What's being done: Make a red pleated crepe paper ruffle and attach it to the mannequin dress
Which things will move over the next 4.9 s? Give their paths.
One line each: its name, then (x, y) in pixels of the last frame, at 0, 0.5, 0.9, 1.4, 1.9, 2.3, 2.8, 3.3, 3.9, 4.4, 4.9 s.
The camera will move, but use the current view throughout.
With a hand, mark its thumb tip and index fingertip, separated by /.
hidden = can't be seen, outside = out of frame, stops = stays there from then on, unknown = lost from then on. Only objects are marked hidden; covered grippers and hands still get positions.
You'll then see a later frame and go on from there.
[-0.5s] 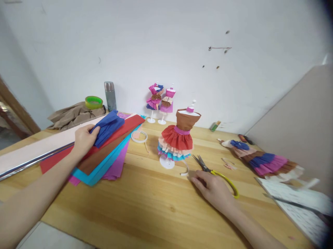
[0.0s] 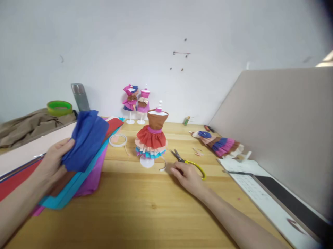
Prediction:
dark blue crepe paper sheet: (87, 140) (128, 240) (128, 213) (127, 172) (137, 171) (139, 158) (140, 174) (138, 174) (142, 169) (140, 173) (135, 171)
mannequin with brown bodice and red ruffled skirt: (152, 136) (152, 137) (153, 129) (154, 121) stops
left hand: (82, 141)/(84, 143) (115, 228)/(113, 241) (120, 201)/(120, 211) (126, 165)/(128, 170) (137, 158)/(134, 160) (129, 160)/(132, 155) (134, 166)/(140, 161) (134, 161)/(140, 160) (137, 161)/(138, 158) (139, 165)/(139, 160) (137, 160)/(139, 159)
right hand: (171, 168)/(174, 176) (155, 182)/(147, 173) (149, 167)/(146, 157) (149, 156)/(146, 149) (153, 152)/(147, 158) (166, 146)/(151, 149) (152, 162)/(147, 161) (152, 159)/(145, 160) (156, 155)/(153, 154) (154, 157)/(151, 158) (152, 156)/(154, 163)

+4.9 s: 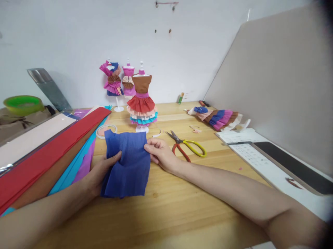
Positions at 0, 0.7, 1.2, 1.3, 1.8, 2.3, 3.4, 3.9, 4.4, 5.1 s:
dark blue crepe paper sheet: (127, 164) (131, 159) (131, 156) (131, 156) (130, 155) (131, 159) (132, 154) (131, 153) (133, 153) (128, 161)
left hand: (128, 152)/(131, 150) (126, 154)/(129, 149) (120, 161)/(127, 151) (121, 161)/(128, 151) (121, 147)/(125, 145) (124, 152)/(129, 147) (118, 148)/(116, 140) unknown
right hand: (143, 144)/(147, 151) (148, 140)/(149, 141) (153, 141)/(153, 139) (153, 142)/(153, 139) (147, 139)/(151, 142) (147, 141)/(146, 141) (146, 141)/(146, 140) (148, 137)/(150, 142) (149, 137)/(146, 139) (141, 149)/(136, 148)

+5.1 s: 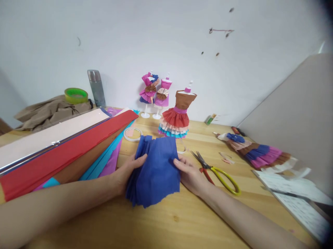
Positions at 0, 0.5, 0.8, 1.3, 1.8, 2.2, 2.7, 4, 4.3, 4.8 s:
dark blue crepe paper sheet: (155, 169) (157, 175) (154, 181) (155, 185) (163, 186) (161, 182) (161, 176) (157, 178) (160, 169) (159, 169)
left hand: (153, 154)/(156, 151) (140, 147)/(156, 158) (144, 145)/(160, 153) (141, 148)/(162, 160) (148, 152)/(167, 157) (151, 157)/(166, 161) (159, 168)/(161, 158) (153, 162)/(159, 157) (144, 148)/(151, 150) (149, 158)/(149, 148)
right hand: (172, 162)/(164, 158) (174, 156)/(173, 160) (171, 173)/(163, 171) (166, 173)/(158, 169) (163, 175)/(161, 169) (163, 171)/(162, 166) (170, 162)/(166, 160) (169, 165)/(167, 161) (175, 160)/(174, 155) (180, 155)/(177, 151)

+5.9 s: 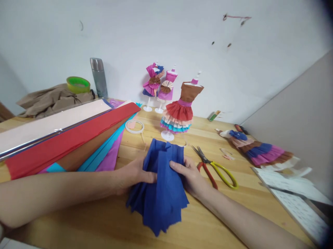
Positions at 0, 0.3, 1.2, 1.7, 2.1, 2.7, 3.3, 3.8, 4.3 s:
red crepe paper sheet: (83, 132) (83, 132) (83, 132) (75, 126) (71, 125) (78, 125) (82, 130) (82, 130) (110, 103)
dark blue crepe paper sheet: (160, 183) (161, 178) (167, 192) (177, 166) (178, 162) (179, 171) (202, 204) (184, 199) (138, 188)
stack of brown, turquoise and purple crepe paper: (99, 149) (99, 149) (99, 149) (90, 145) (84, 128) (92, 148) (99, 161) (101, 163) (80, 134)
white tape roll: (135, 127) (135, 127) (135, 127) (135, 127) (135, 127) (135, 127) (137, 125) (148, 132) (146, 132)
left hand: (167, 177)/(169, 165) (163, 167)/(164, 160) (154, 162)/(143, 160) (111, 126)/(108, 123) (96, 113)/(91, 112) (111, 128)/(109, 127) (134, 134)/(134, 133) (137, 138)/(137, 126) (104, 118)/(106, 120)
right hand: (169, 163)/(164, 160) (168, 163)/(163, 159) (173, 166)/(167, 164) (176, 164)/(166, 163) (176, 162)/(169, 163) (176, 165)/(169, 167) (172, 169)/(164, 162) (168, 168)/(162, 165) (134, 163)/(140, 165)

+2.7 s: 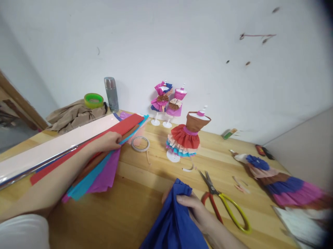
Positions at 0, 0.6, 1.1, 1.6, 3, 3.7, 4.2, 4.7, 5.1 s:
red crepe paper sheet: (91, 143) (95, 147) (95, 147) (120, 123) (74, 159) stops
dark blue crepe paper sheet: (174, 220) hidden outside outside (99, 205) (82, 150) (75, 130) (93, 148) (112, 167)
stack of brown, turquoise and purple crepe paper: (101, 166) (107, 177) (108, 182) (91, 154) (146, 126) stops
peach crepe paper piece: (138, 131) (138, 131) (138, 131) (138, 131) (162, 152) stops
white tape roll: (140, 144) (143, 143) (153, 152) stops
left hand: (119, 146)/(117, 145) (140, 151)/(140, 150) (142, 157)/(143, 144) (114, 136)/(116, 137) (116, 175)/(136, 171) (99, 107)/(94, 104) (74, 89)/(77, 87) unknown
right hand: (177, 199)/(170, 199) (172, 204)/(166, 192) (169, 201)/(164, 194) (135, 193)/(142, 193) (170, 187)/(169, 174) (166, 188)/(164, 172) (165, 188)/(162, 172) stops

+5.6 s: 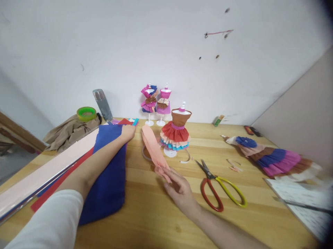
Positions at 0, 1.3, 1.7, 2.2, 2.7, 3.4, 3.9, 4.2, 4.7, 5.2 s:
peach crepe paper piece: (156, 152) (140, 165) (141, 171) (142, 162) stops
small magenta paper piece: hidden (191, 164) (191, 164) (198, 164) (204, 164) (221, 167) (174, 177) (165, 179) (163, 186) (173, 185)
thin pale paper strip: hidden (151, 153) (146, 190) (173, 166) (188, 167) (209, 164) (174, 167) (165, 170) (163, 178) hidden
left hand: (138, 132)/(136, 128) (147, 158)/(141, 162) (152, 168)/(147, 172) (166, 182)/(162, 185) (171, 202)/(169, 204) (178, 206)/(189, 201) (175, 166)/(179, 171) (169, 164)/(167, 168) unknown
right hand: (165, 181)/(159, 167) (156, 200)/(142, 191) (156, 195)/(150, 177) (183, 165)/(180, 160) (204, 164)/(201, 165) (220, 168)/(224, 173) (172, 175)/(167, 176) (169, 181)/(162, 172) (164, 186)/(160, 172) (177, 178)/(171, 181)

